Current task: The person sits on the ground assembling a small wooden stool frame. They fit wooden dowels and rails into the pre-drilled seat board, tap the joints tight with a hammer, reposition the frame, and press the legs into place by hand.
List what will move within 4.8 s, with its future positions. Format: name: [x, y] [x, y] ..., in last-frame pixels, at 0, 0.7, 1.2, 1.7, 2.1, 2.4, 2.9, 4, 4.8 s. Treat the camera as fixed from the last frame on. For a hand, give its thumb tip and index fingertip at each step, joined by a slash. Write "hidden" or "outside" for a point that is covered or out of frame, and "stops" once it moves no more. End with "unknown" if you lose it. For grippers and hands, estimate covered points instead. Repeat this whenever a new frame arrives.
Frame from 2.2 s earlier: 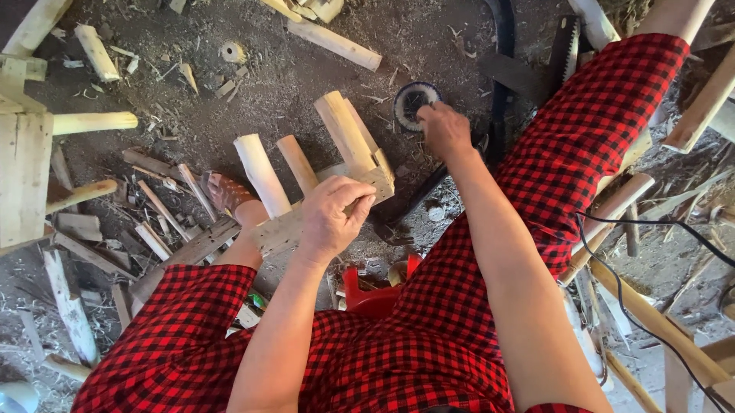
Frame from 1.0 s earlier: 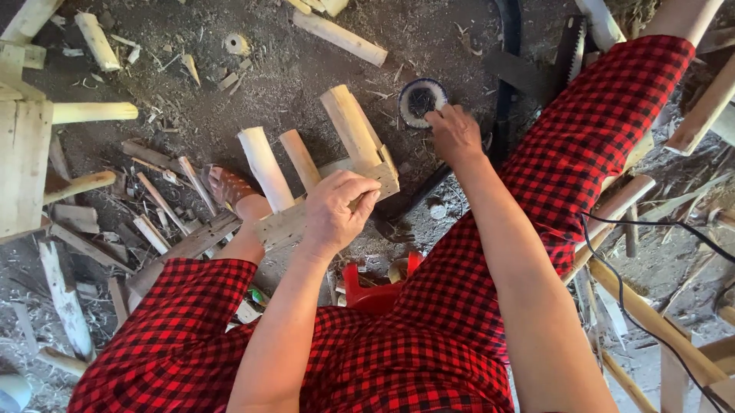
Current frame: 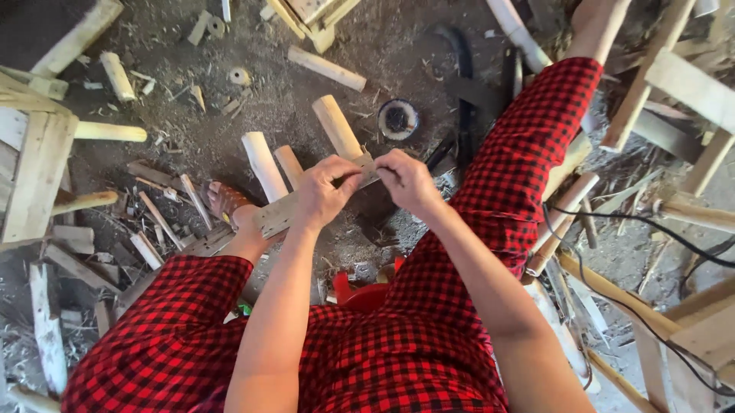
claw hammer with black handle: [388, 211] [388, 211] [388, 211] [388, 211] [388, 211] [388, 211] [388, 211] [388, 211] [418, 177]
flat wooden plank: [304, 201] [306, 208] [316, 198] [316, 200] [314, 200] [312, 201] [313, 200] [313, 199] [321, 195]
right hand: [379, 169]/[374, 167] [389, 165]/[379, 151] [378, 178]/[376, 150] [379, 183]/[371, 145] [374, 182]/[374, 149] [372, 182]/[374, 151] [367, 174]/[370, 170] [379, 167]/[380, 164] [408, 191]/[402, 186]

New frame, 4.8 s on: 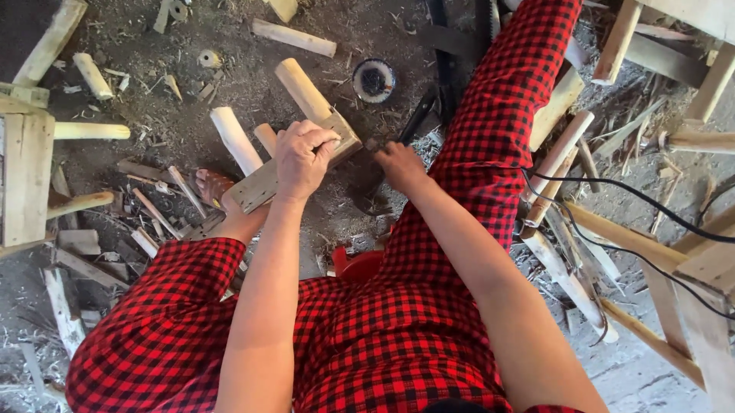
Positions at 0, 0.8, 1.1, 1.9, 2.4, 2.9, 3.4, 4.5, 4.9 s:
claw hammer with black handle: [396, 149] [401, 190] [432, 220] [383, 192] [386, 186] [394, 186] [381, 185] [381, 189] [368, 183]
wooden stool frame with four round legs: [286, 134] [281, 134] [279, 137] stops
left hand: [339, 140]/[337, 142] [341, 140]/[338, 142] [339, 142]/[336, 142] [337, 144]/[330, 151] [340, 146]/[333, 147] [342, 158]/[331, 124] [339, 152]/[325, 116] [341, 152]/[319, 130] [342, 153]/[317, 128]
right hand: [385, 163]/[379, 159] [372, 197]/[378, 195] [426, 231]/[428, 221] [361, 190]/[367, 162] [368, 182]/[379, 156] [374, 180]/[382, 168] [362, 186]/[372, 156] [364, 185]/[365, 145] [355, 185]/[356, 138]

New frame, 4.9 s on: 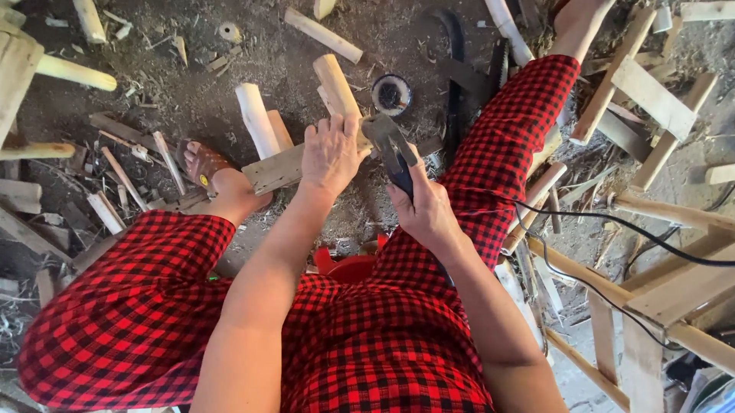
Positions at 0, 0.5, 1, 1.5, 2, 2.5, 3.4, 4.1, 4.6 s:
right hand: [391, 185]/[402, 140] [398, 184]/[407, 141] [400, 190]/[412, 151] [401, 189]/[418, 151] [398, 191]/[412, 153] [398, 190]/[413, 150] [401, 189]/[419, 150] stops

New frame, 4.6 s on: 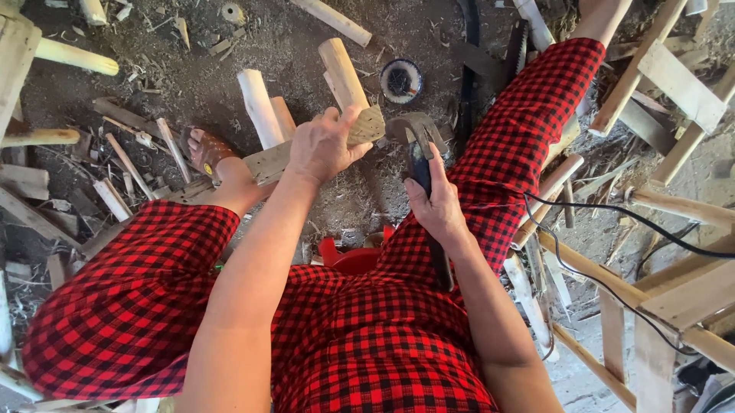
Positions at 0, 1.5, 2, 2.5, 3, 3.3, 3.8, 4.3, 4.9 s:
right hand: [406, 180]/[426, 141] [399, 189]/[416, 150] [397, 191]/[415, 154] [400, 194]/[416, 159] [396, 198]/[414, 167] [400, 194]/[418, 155] [405, 189]/[425, 152] [402, 187]/[422, 151] [403, 194]/[429, 155]

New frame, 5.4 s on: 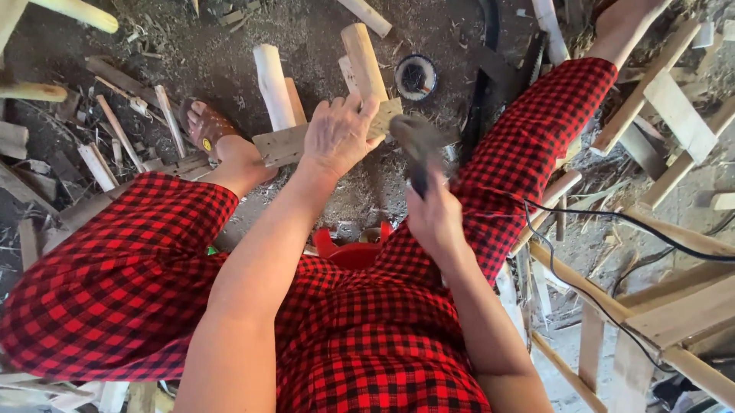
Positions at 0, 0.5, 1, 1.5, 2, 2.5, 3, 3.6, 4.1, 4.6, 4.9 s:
claw hammer with black handle: [425, 178] [455, 199] [408, 219] [371, 210] [338, 201] [308, 192] [356, 189] [447, 216] [388, 209] [359, 177] [363, 171]
flat wooden plank: [326, 133] [325, 137] [326, 150] [364, 207] [250, 239] [203, 216] [242, 213] [320, 209] [340, 190] [339, 186] [338, 178]
left hand: [373, 132]/[368, 106] [376, 139]/[365, 103] [374, 138]/[358, 94] [370, 228]/[363, 179] [207, 220]/[213, 175] [143, 191]/[198, 173] [217, 187]/[254, 176] [327, 224]/[326, 203] [335, 195]/[341, 183] [334, 191]/[343, 181] [336, 191]/[347, 183]
right hand: [408, 192]/[433, 160] [446, 189]/[468, 151] [391, 205]/[393, 182] [375, 213]/[372, 214] [339, 226]/[337, 224] [316, 183]/[314, 195] [374, 171]/[372, 173] [426, 212]/[430, 191] [377, 195]/[374, 159] [338, 184]/[344, 152] [340, 169]/[342, 134]

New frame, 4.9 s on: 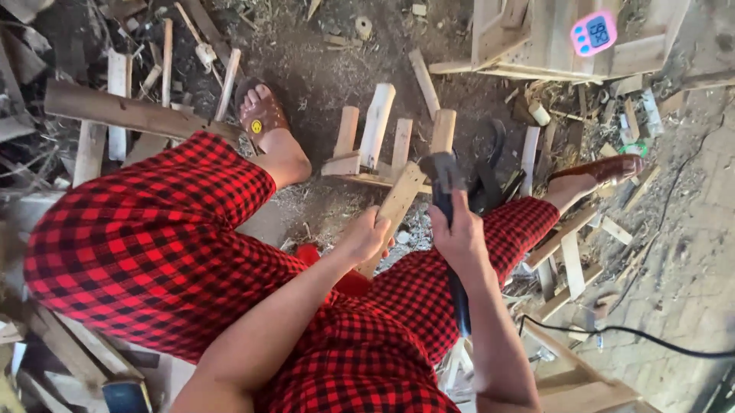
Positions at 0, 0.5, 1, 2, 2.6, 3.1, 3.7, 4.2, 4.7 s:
claw hammer with black handle: [448, 220] [452, 216] [450, 215] [453, 223] [419, 226] [431, 222] [453, 219] [443, 223] [490, 263]
flat wooden plank: [392, 212] [394, 213] [392, 211] [387, 212] [383, 226] [386, 216] [385, 210] [385, 213] [398, 203]
left hand: [391, 222]/[391, 219] [394, 224]/[392, 219] [389, 222]/[392, 217] [386, 231]/[384, 210] [391, 221]/[394, 234] [392, 225]/[393, 241] [390, 222]/[390, 228] [390, 225]/[390, 227] [380, 222]/[387, 187]
right hand: [430, 210]/[443, 185] [431, 210]/[447, 180] [430, 212]/[446, 179] [450, 206]/[465, 176] [406, 208]/[421, 180] [415, 207]/[432, 173] [431, 212]/[459, 184] [420, 217]/[442, 191] [489, 245]/[489, 234]

